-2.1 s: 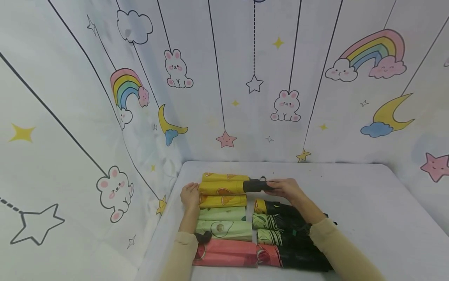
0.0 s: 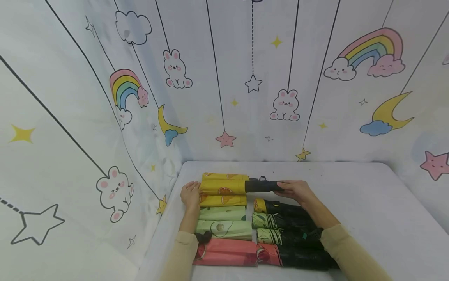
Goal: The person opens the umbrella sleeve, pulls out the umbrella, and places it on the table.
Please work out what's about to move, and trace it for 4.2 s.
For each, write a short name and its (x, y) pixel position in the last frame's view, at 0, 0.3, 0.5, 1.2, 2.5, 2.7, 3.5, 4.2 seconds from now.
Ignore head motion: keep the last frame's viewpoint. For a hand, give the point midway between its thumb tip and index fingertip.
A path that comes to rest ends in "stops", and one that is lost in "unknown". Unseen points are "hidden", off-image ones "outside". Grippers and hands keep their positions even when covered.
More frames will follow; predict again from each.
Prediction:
black and yellow folded umbrella: (259, 186) (260, 186) (260, 186) (264, 186) (274, 187) (277, 187) (284, 195) (287, 199)
right hand: (280, 184) (282, 183) (284, 183) (291, 183) (304, 183) (307, 184) (315, 192) (318, 197)

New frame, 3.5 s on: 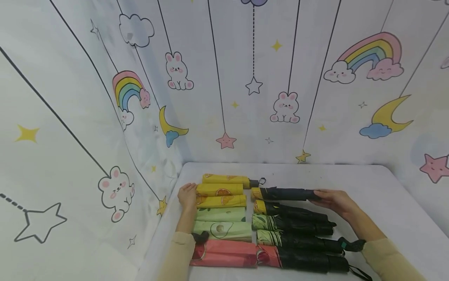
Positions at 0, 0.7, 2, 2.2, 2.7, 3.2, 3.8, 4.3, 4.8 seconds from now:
left hand: (193, 186) (194, 187) (195, 184) (194, 181) (201, 178) (203, 179) stops
right hand: (315, 193) (318, 199) (301, 186) (291, 183) (273, 182) (263, 181) (258, 183) (254, 180) (256, 178)

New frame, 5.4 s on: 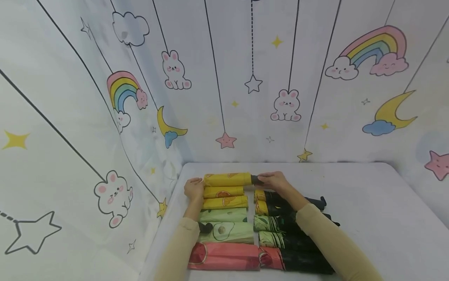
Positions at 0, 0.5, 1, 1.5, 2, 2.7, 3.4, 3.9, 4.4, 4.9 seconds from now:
black and yellow folded umbrella: (255, 180) (256, 178) (259, 178) (261, 177) (262, 178) (266, 177) (268, 177) (270, 178) (272, 179) (277, 180)
right hand: (260, 177) (264, 176) (270, 175) (276, 175) (282, 175) (288, 175) (295, 175) (300, 175) (303, 176) (311, 178)

